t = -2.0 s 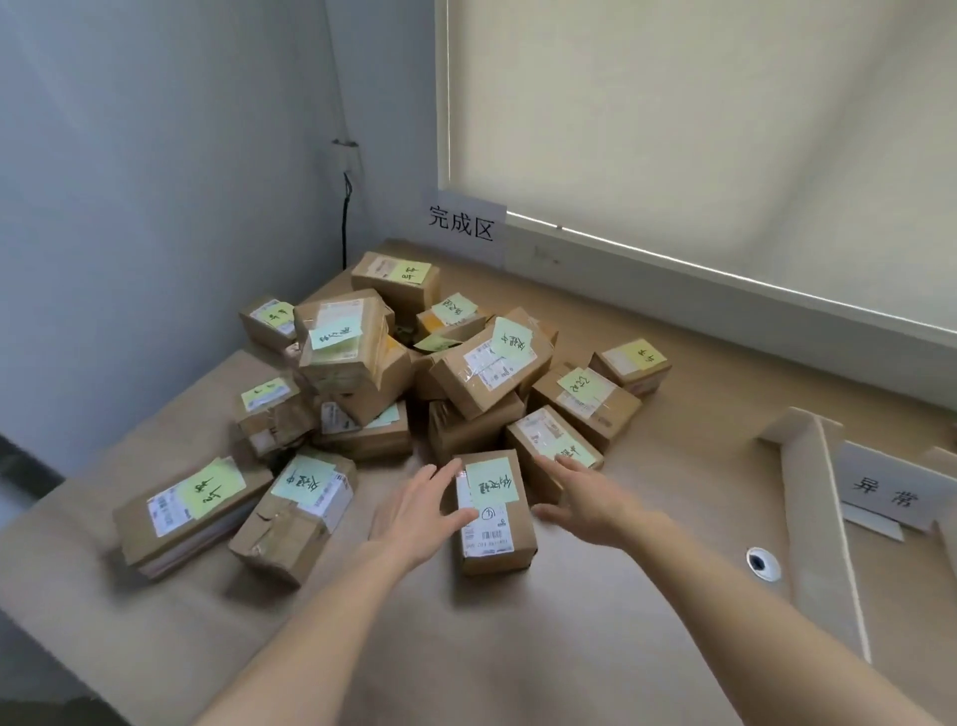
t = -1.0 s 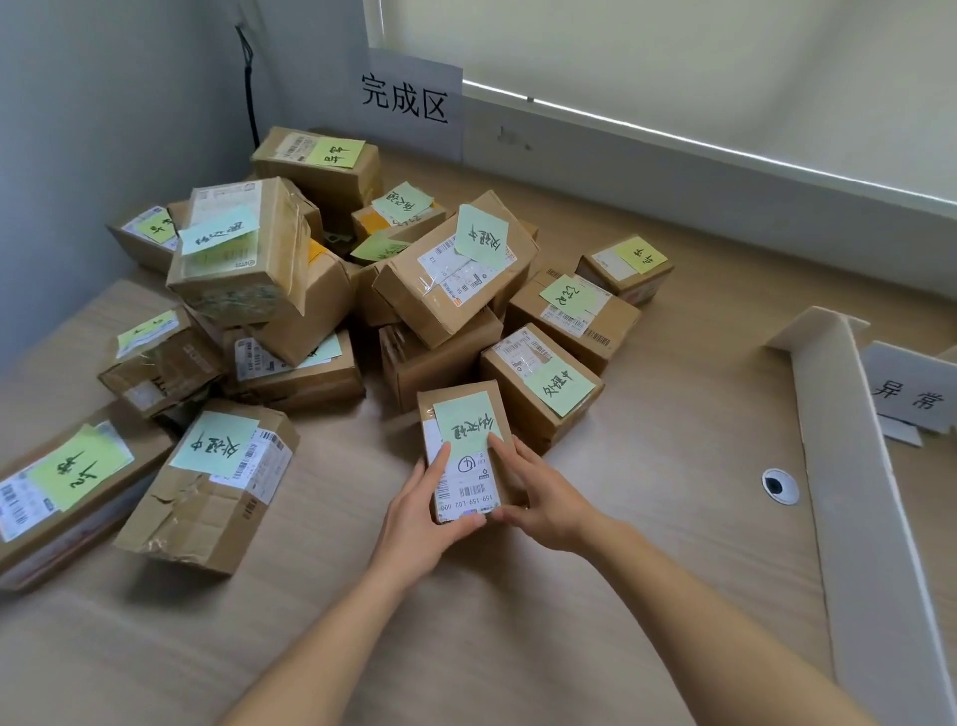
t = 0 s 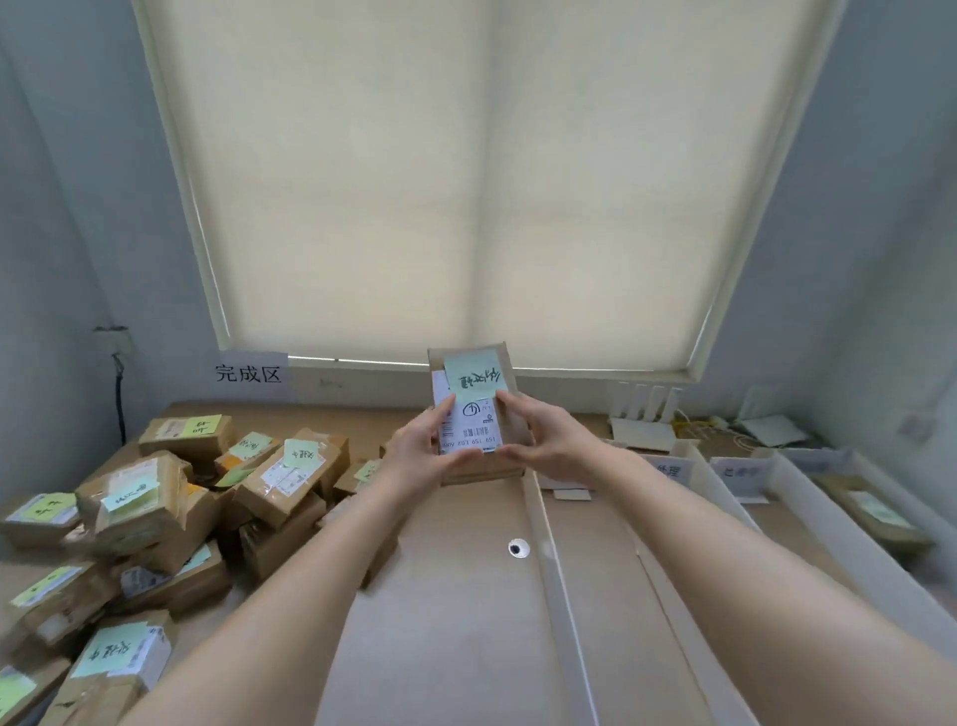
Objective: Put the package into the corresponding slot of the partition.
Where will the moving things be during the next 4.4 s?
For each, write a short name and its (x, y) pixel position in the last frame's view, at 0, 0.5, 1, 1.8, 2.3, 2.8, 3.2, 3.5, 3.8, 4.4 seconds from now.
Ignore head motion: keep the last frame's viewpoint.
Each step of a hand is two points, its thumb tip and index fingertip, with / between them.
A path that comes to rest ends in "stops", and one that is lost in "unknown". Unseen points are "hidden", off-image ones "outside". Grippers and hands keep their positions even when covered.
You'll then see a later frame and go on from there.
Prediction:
small cardboard box with green note and circled number on label: (474, 412) (854, 416) outside outside (858, 432) (749, 508) (710, 536) (699, 516) (694, 506) (703, 501)
left hand: (479, 452)/(451, 395) (849, 484)/(792, 377) outside outside (867, 469)/(824, 416) (758, 541)/(726, 502) (720, 563)/(692, 527) (706, 543)/(680, 512) (699, 533)/(675, 503) (700, 509)/(677, 485)
right hand: (502, 453)/(505, 390) (893, 485)/(896, 377) outside outside (882, 467)/(870, 414) (769, 539)/(754, 500) (726, 564)/(716, 529) (715, 543)/(709, 512) (709, 532)/(704, 502) (714, 518)/(707, 488)

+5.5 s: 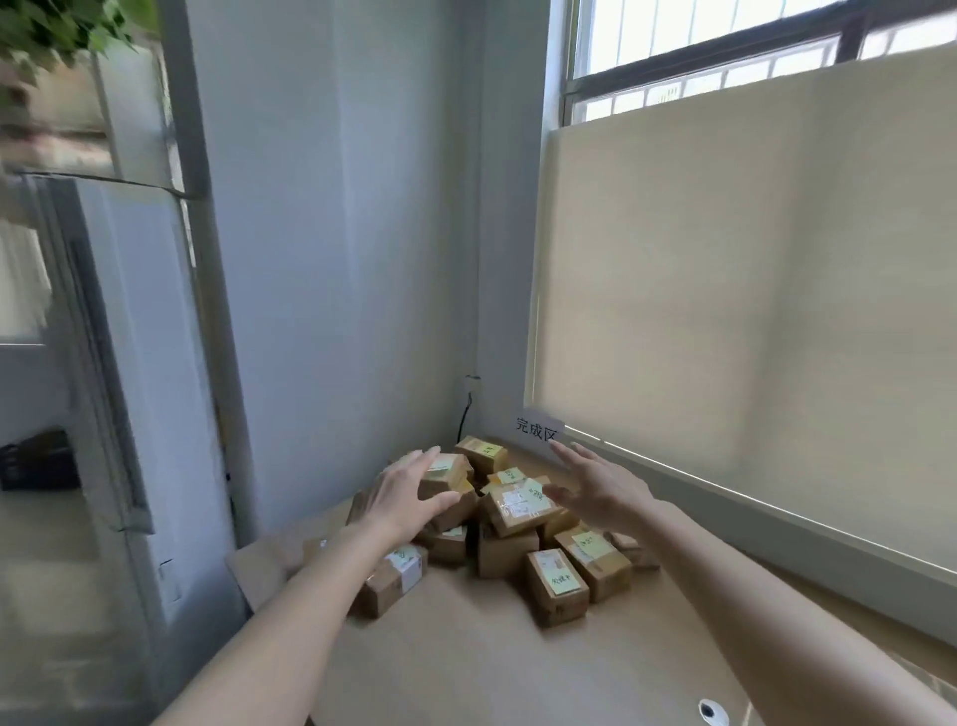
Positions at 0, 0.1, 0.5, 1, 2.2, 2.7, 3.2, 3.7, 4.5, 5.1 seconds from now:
cardboard box with tilted green note over white label: (520, 506) (520, 506) (520, 506) (520, 506) (520, 506) (521, 505) (552, 473) (653, 451) outside hidden
left hand: (456, 491)/(434, 444) (416, 484)/(397, 436) (383, 449)/(369, 409) (420, 421)/(413, 393) (494, 492)/(500, 476) (498, 502)/(507, 480) (521, 477)/(530, 452) (602, 468)/(617, 430) outside unknown
right hand: (542, 484)/(545, 434) (514, 473)/(515, 423) (473, 440)/(481, 397) (475, 423)/(487, 394) (495, 514)/(528, 499) (498, 517)/(527, 505) (529, 491)/(556, 473) (615, 480)/(653, 447) outside unknown

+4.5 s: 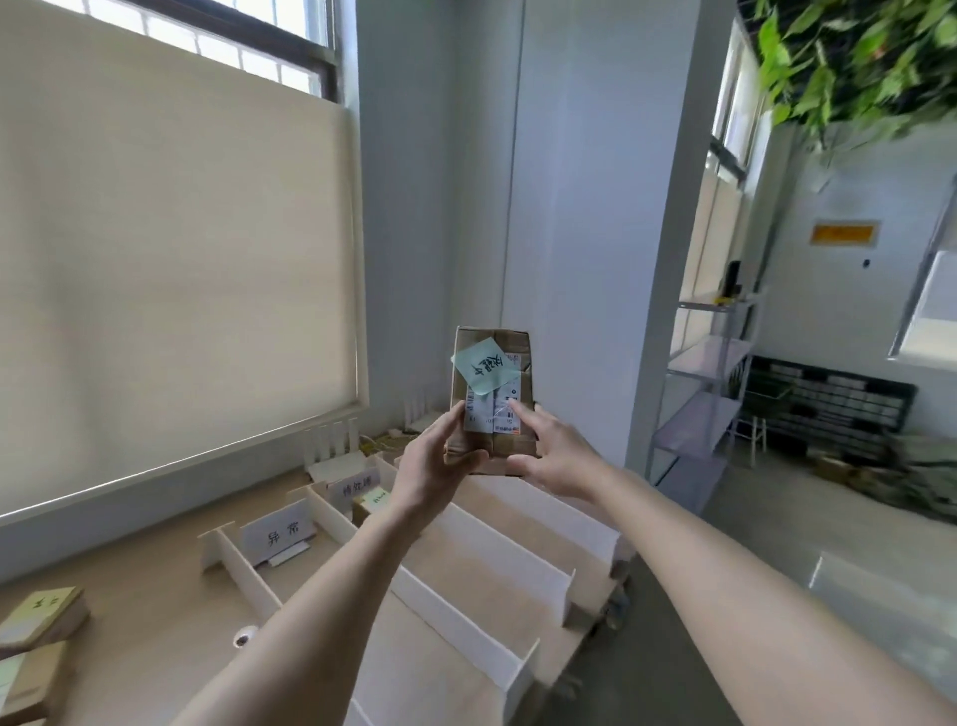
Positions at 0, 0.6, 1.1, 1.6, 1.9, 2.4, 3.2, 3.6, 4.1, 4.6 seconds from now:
cardboard box with tilted green note over white label: (490, 398) (613, 380) (593, 352) (558, 344) (535, 341) (508, 354) (474, 447) (466, 475) (451, 482) (445, 479)
left hand: (484, 457)/(460, 401) (605, 423)/(590, 377) (589, 385)/(576, 353) (562, 370)/(546, 345) (548, 366)/(527, 343) (525, 375)/(505, 356) (488, 464)/(468, 451) (480, 491)/(460, 479) (463, 495)/(444, 487) (457, 492)/(438, 484)
right hand: (508, 460)/(511, 398) (627, 428)/(630, 379) (605, 384)/(604, 350) (574, 371)/(569, 342) (553, 365)/(543, 337) (528, 375)/(515, 350) (494, 462)/(479, 445) (487, 489)/(471, 474) (470, 494)/(455, 481) (463, 492)/(449, 478)

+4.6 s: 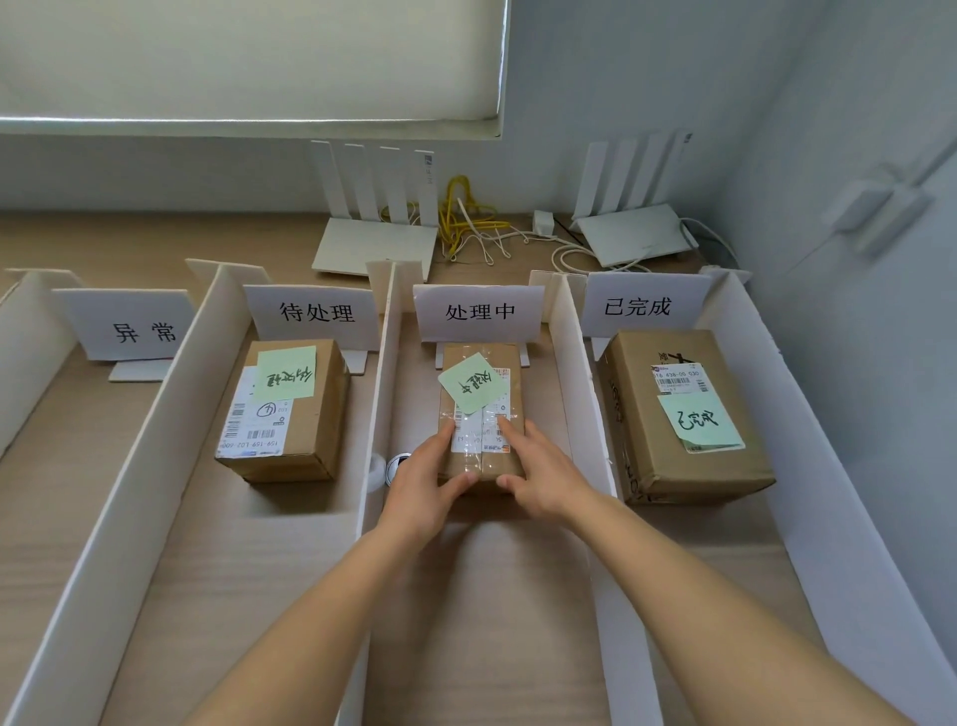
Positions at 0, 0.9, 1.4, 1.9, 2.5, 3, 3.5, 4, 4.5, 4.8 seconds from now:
left hand: (470, 474)/(448, 419) (459, 434)/(428, 376) unknown
right hand: (499, 477)/(501, 413) (502, 446)/(507, 376) unknown

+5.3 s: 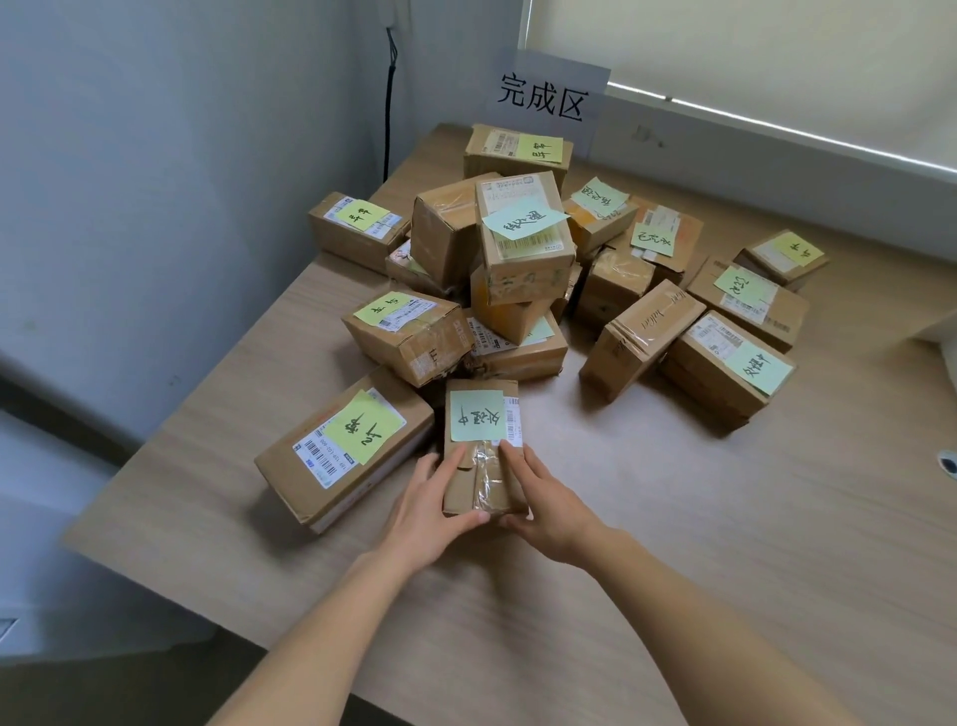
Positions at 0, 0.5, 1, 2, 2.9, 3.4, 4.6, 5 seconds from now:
cardboard box with green note and wrinkled clear tape: (483, 448) (501, 437) (850, 296) hidden hidden hidden outside outside
left hand: (487, 515)/(463, 441) (504, 511)/(484, 429) (931, 445)/(905, 255) unknown
right hand: (507, 520)/(505, 439) (523, 515)/(526, 428) (926, 456)/outside unknown

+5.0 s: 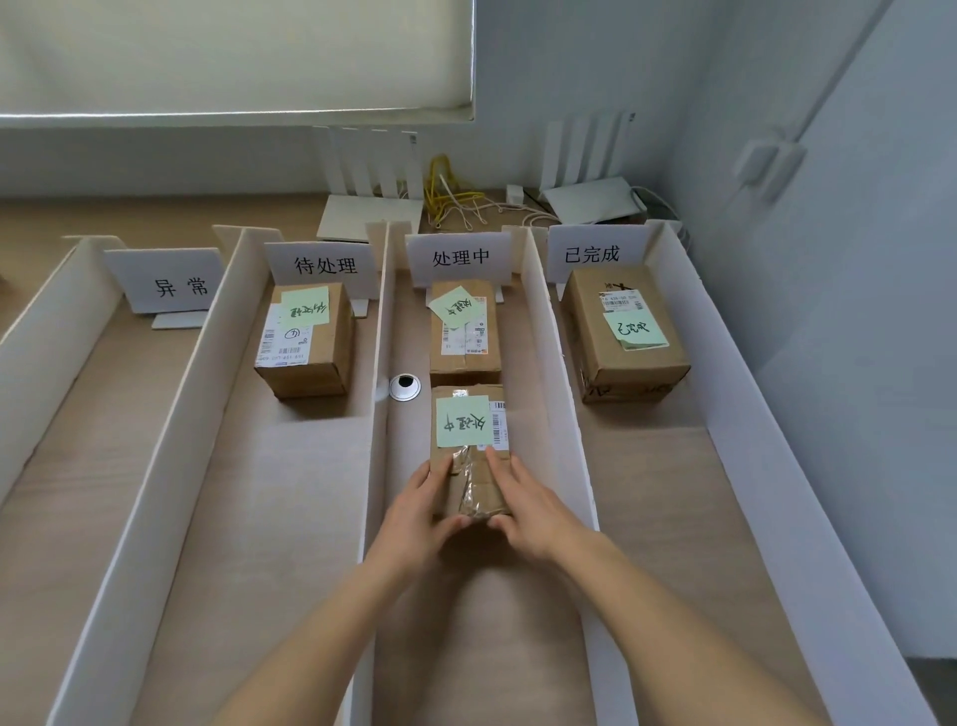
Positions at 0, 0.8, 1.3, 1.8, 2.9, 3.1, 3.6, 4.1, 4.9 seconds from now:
left hand: (466, 518)/(454, 451) (462, 501)/(448, 439) (463, 483)/(440, 424) (343, 326)/(295, 237) unknown
right hand: (491, 519)/(489, 444) (491, 499)/(488, 429) (493, 500)/(490, 426) (444, 349)/(429, 239) unknown

